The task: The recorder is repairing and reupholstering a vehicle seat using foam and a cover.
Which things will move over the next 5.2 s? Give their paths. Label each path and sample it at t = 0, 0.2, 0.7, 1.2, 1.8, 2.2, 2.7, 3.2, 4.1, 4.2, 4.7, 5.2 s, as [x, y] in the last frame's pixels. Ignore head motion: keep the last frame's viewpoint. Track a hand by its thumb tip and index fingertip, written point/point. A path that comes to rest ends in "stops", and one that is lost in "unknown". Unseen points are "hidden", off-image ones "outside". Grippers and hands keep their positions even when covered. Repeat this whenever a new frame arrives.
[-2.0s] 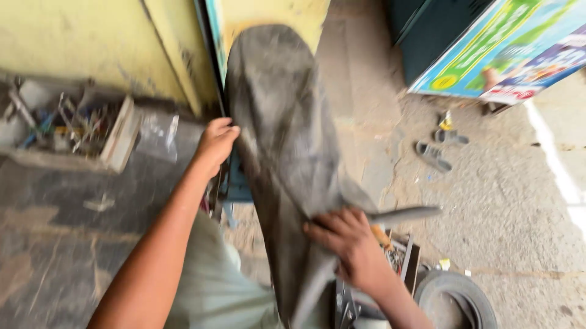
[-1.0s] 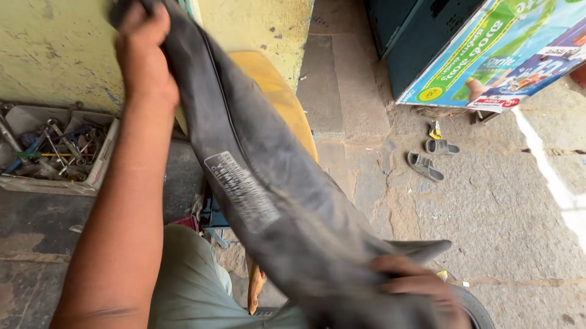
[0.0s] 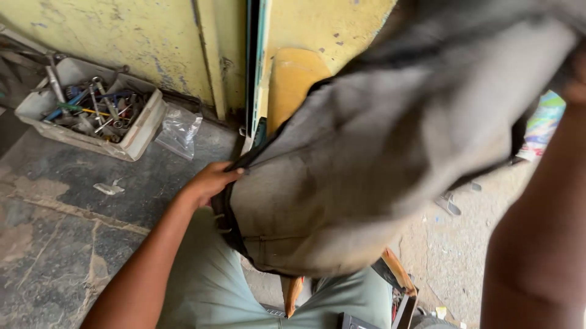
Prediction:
black seat cover with grey lining: [385, 146] [310, 125] [297, 128] [326, 102] [326, 155] [323, 153] [320, 162] [340, 162] stops
left hand: [243, 174]/[241, 176] [220, 180]/[226, 186] [241, 139]/[254, 148] [274, 74]/[285, 73] [279, 202]/[281, 200] [311, 228]/[311, 204] [298, 234]/[304, 220] [269, 240]/[262, 233] [306, 218]/[317, 219] [310, 216]/[321, 216] [313, 216]/[322, 224] [307, 203]/[314, 209]

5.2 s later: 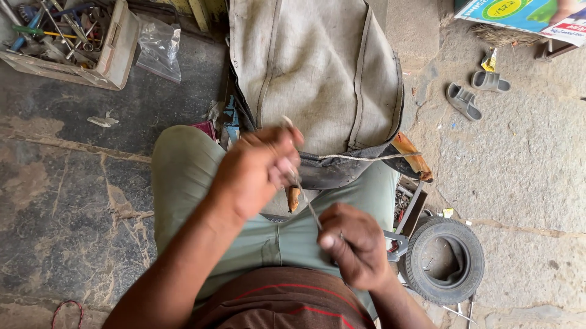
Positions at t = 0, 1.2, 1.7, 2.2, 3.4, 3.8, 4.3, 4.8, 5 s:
left hand: [286, 138]/[294, 144] [313, 115]/[331, 134] [203, 245]/[204, 244] [302, 166]/[310, 149] [290, 166]/[295, 153] [245, 108]/[253, 99] [247, 116]/[249, 109] [254, 133]/[257, 128] [246, 121]/[250, 120]
right hand: [319, 239]/[324, 243] [372, 162]/[371, 135] [345, 161]/[346, 144] [342, 190]/[335, 180] [342, 192]/[338, 172] [348, 198]/[342, 192] [518, 230]/[515, 234] [302, 204]/[298, 185] [303, 189]/[302, 173]

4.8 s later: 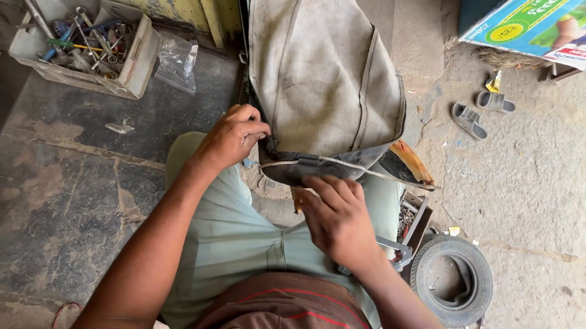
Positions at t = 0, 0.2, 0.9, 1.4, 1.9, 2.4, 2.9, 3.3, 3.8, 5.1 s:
black seat cover with grey lining: [325, 82] [324, 87] [321, 89] [320, 94] [315, 98] [296, 114] [300, 104] [299, 104] [301, 98] [321, 82]
left hand: [263, 138]/[266, 134] [256, 127]/[260, 125] [301, 162]/[306, 147] [263, 176]/[271, 174] [214, 131]/[216, 130] [180, 73]/[167, 43] [274, 180]/[277, 166] [276, 165]/[272, 153] [283, 150]/[283, 141] [257, 99]/[261, 93]
right hand: [308, 208]/[304, 188] [309, 193]/[308, 177] [363, 171]/[368, 159] [344, 180]/[355, 165] [320, 179]/[327, 173] [292, 221]/[296, 211] [309, 177]/[315, 171] [323, 177]/[330, 165] [301, 152]/[304, 151] [362, 130]/[366, 122]

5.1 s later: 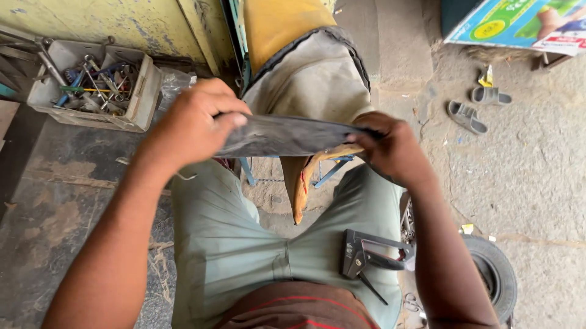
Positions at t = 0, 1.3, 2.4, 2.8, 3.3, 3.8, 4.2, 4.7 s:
black seat cover with grey lining: [302, 101] [309, 93] [308, 106] [314, 104] [315, 110] [322, 105] [325, 101] [313, 95]
left hand: [245, 121]/[248, 116] [341, 129]/[337, 132] [329, 150]/[331, 141] [321, 155]/[330, 147] [309, 153]/[314, 143] [309, 147]/[311, 137] [313, 153]/[312, 144] [332, 151]/[334, 145]
right hand: [347, 141]/[350, 133] [349, 148]/[353, 138] [342, 146]/[341, 149] [334, 156]/[331, 155] [324, 156]/[325, 155] [319, 160]/[327, 154] [328, 160]/[337, 153] [342, 156]/[351, 145]

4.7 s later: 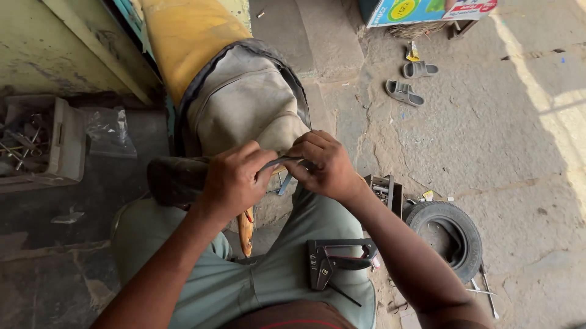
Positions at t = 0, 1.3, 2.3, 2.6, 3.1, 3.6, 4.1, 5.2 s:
black seat cover with grey lining: [238, 114] [234, 115] [246, 128] [244, 120] [240, 89] [232, 62] [228, 138] [243, 128]
left hand: [272, 165]/[272, 160] [274, 165]/[273, 162] [276, 181]/[273, 176] [274, 166]/[274, 153] [256, 55]/[255, 44] unknown
right hand: [284, 168]/[289, 156] [289, 161]/[285, 152] [319, 97]/[322, 96] [378, 116]/[378, 117] [311, 129]/[307, 125] [360, 109]/[363, 98] [303, 205]/[304, 193] [344, 147]/[340, 143]

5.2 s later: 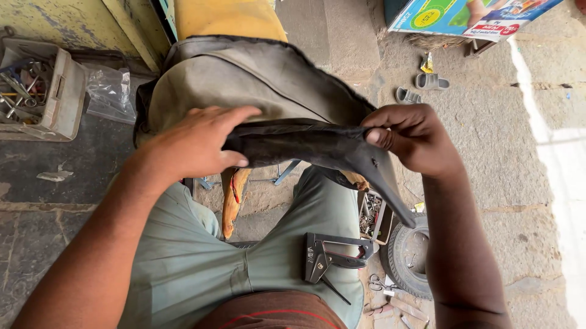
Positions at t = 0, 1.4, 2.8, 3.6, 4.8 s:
black seat cover with grey lining: [266, 105] [266, 61] [262, 135] [243, 69] [273, 67]
left hand: [247, 165]/[258, 109] [177, 19]/outside [185, 60]/[198, 62] [252, 129]/[260, 106] [207, 82]/[218, 73]
right hand: [366, 142]/[362, 138] [300, 175]/[305, 151] [355, 194]/[357, 194] [264, 140]/[263, 142] [349, 127]/[347, 109]

